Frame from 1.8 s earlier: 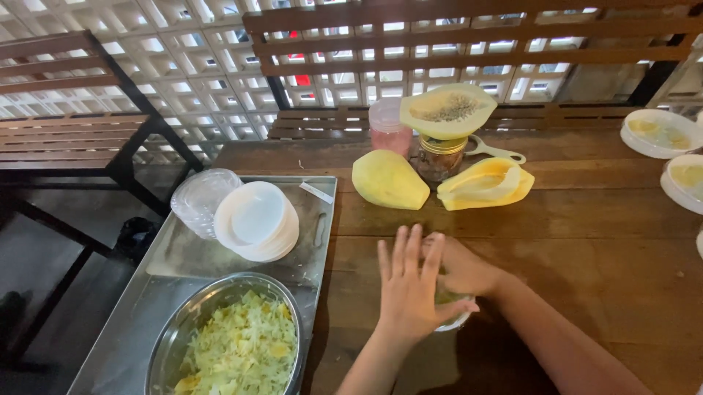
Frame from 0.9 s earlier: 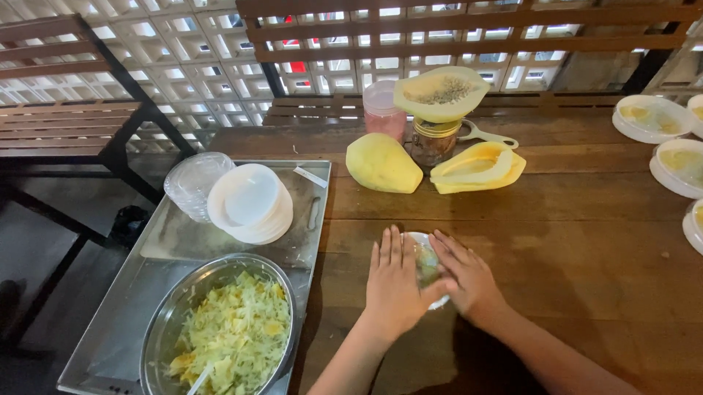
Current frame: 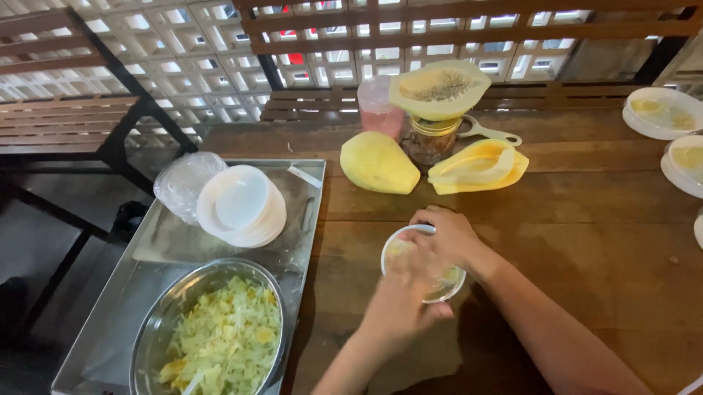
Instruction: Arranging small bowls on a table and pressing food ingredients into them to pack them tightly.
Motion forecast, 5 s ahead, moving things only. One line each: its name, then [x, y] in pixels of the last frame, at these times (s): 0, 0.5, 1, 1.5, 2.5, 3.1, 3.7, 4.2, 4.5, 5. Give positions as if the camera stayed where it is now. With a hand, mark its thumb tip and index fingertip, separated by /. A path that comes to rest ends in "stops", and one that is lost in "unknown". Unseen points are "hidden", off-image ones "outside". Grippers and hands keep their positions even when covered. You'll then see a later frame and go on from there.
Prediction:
small white bowl of shredded papaya with clear lid: [423, 263] [421, 267] [421, 263] [432, 281] [422, 279] [425, 280] [436, 279] [447, 281] [440, 279] [438, 270]
left hand: [452, 312]/[448, 262] [449, 258]/[419, 215] [414, 238]/[403, 219] [424, 292]/[391, 293] [430, 297]/[411, 305] [451, 271]/[441, 244] [460, 280]/[422, 233] [462, 357]/[458, 301] [471, 329]/[441, 249] [473, 308]/[437, 229]
right hand: [405, 236]/[411, 234] [432, 237]/[435, 201] [401, 275]/[416, 231] [418, 243]/[411, 241] [427, 277]/[417, 255] [434, 299]/[426, 251] [450, 279]/[446, 237] [423, 236]/[430, 236] [408, 239]/[430, 248] [438, 219]/[438, 228]

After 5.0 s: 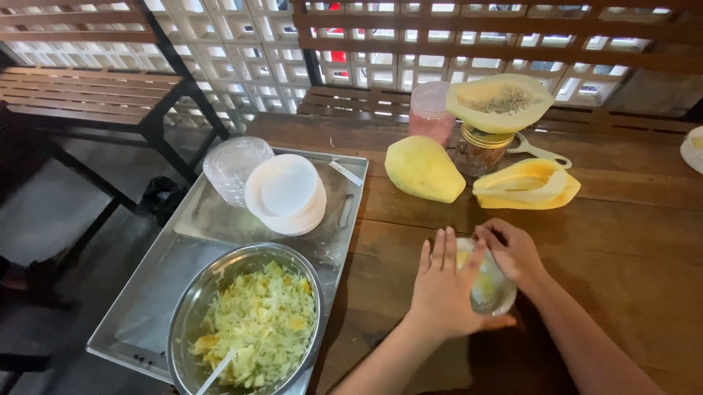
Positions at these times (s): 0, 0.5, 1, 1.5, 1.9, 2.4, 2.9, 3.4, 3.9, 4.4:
small white bowl of shredded papaya with clear lid: [475, 279] [467, 265] [465, 275] [456, 283] [457, 281] [449, 258] [452, 252] [469, 295] [472, 297] [464, 289]
left hand: [515, 322]/[481, 237] [494, 275]/[471, 231] [505, 323]/[471, 265] outside/[519, 320] [483, 311]/[479, 270] [480, 283]/[453, 237] [468, 287]/[453, 230] [540, 393]/[513, 325] [471, 279]/[482, 252] [453, 270]/[467, 247]
right hand: [478, 228]/[476, 238] [502, 282]/[504, 253] [482, 244]/[467, 233] [429, 251]/[445, 249] [446, 228]/[445, 239] [481, 249]/[474, 232] [477, 287]/[495, 250] [468, 266]/[456, 250] [469, 267]/[459, 254] [468, 319]/[479, 277]

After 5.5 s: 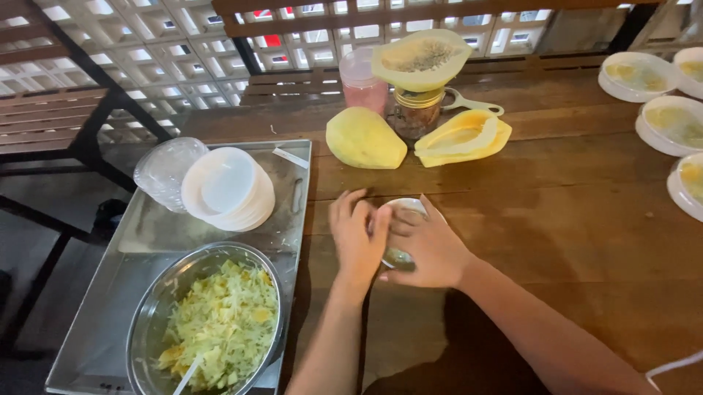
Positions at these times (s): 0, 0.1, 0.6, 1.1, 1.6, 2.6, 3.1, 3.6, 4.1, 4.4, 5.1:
small white bowl of shredded papaya with clear lid: [403, 234] [408, 238] [416, 239] [414, 236] [416, 236] [411, 252] [416, 248] [417, 247] [416, 241] [419, 244] [419, 247]
left hand: [388, 208]/[373, 221] [400, 219]/[408, 209] [401, 229]/[411, 205] [402, 219]/[397, 200] [411, 221]/[402, 201] [416, 226]/[397, 208] [445, 256]/[415, 198] [439, 254]/[425, 195] [424, 224]/[394, 202] [419, 221]/[400, 210] [427, 229]/[405, 187]
right hand: [377, 282]/[375, 239] [379, 283]/[382, 256] [395, 302]/[389, 262] [427, 290]/[432, 238] [402, 199]/[397, 200] [442, 237]/[427, 202] [425, 218]/[427, 183] [399, 217]/[396, 195] [428, 211]/[424, 196] [438, 216]/[433, 209] [403, 215]/[423, 216]

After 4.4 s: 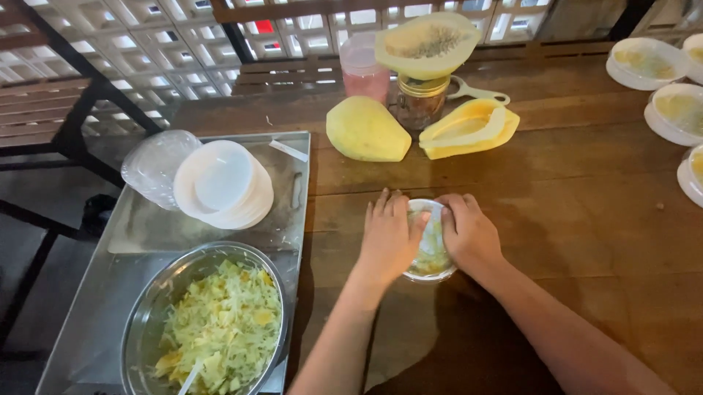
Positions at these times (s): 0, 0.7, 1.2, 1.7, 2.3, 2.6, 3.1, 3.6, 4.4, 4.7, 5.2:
small white bowl of shredded papaya with clear lid: [426, 239] [427, 243] [431, 227] [428, 242] [417, 239] [418, 238] [422, 234] [429, 232] [427, 225] [433, 229] [441, 241]
left hand: [427, 217]/[406, 204] [436, 225]/[412, 181] [452, 224]/[411, 187] [431, 215]/[432, 195] [487, 240]/[475, 195] [482, 235]/[471, 204] [470, 242]/[427, 204] [445, 216]/[416, 177] [494, 250]/[445, 197] [462, 226]/[416, 187] [449, 230]/[443, 195]
right hand: [445, 211]/[440, 203] [409, 210]/[430, 210] [450, 207]/[463, 216] [436, 213]/[451, 219] [417, 225]/[436, 208] [415, 224]/[438, 212] [434, 209]/[456, 212] [444, 222]/[460, 202] [435, 204]/[452, 200] [451, 223]/[462, 213] [437, 220]/[447, 202]

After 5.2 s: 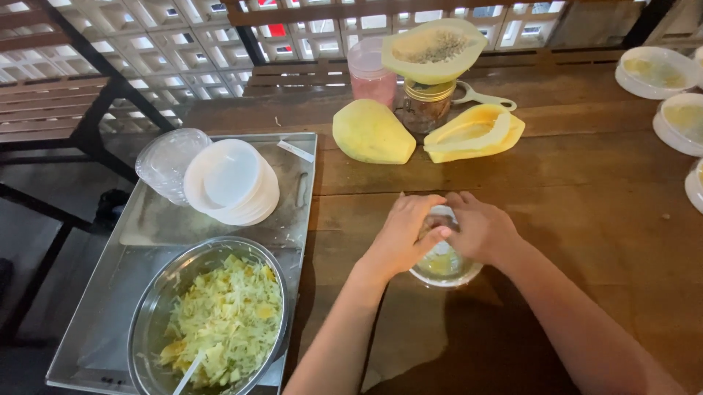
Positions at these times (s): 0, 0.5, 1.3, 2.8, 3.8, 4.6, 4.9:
small white bowl of shredded papaya with clear lid: [443, 246] [444, 243] [444, 257] [448, 257] [445, 239] [457, 267] [458, 265]
left hand: [451, 234]/[446, 200] [461, 230]/[439, 195] [447, 235]/[447, 196] [470, 269]/[454, 206] [470, 237]/[426, 199] [477, 285]/[471, 217] [476, 265]/[462, 219]
right hand: [440, 224]/[451, 207] [439, 210]/[446, 206] [448, 223]/[464, 223] [458, 228]/[461, 214] [461, 213]/[468, 192] [449, 227]/[435, 197] [443, 225]/[431, 208]

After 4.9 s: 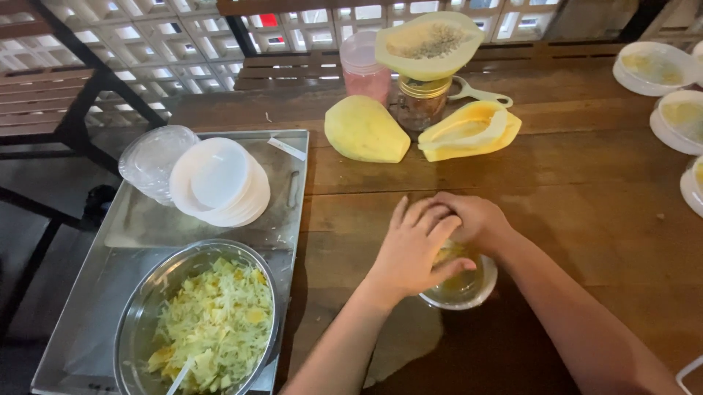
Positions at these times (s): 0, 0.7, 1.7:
small white bowl of shredded papaya with clear lid: [455, 267] [446, 251] [446, 254]
left hand: [472, 267]/[459, 221] [465, 241]/[430, 195] [495, 272]/[456, 217]
right hand: [439, 226]/[427, 208] [458, 221]/[460, 212] [447, 221]/[452, 215]

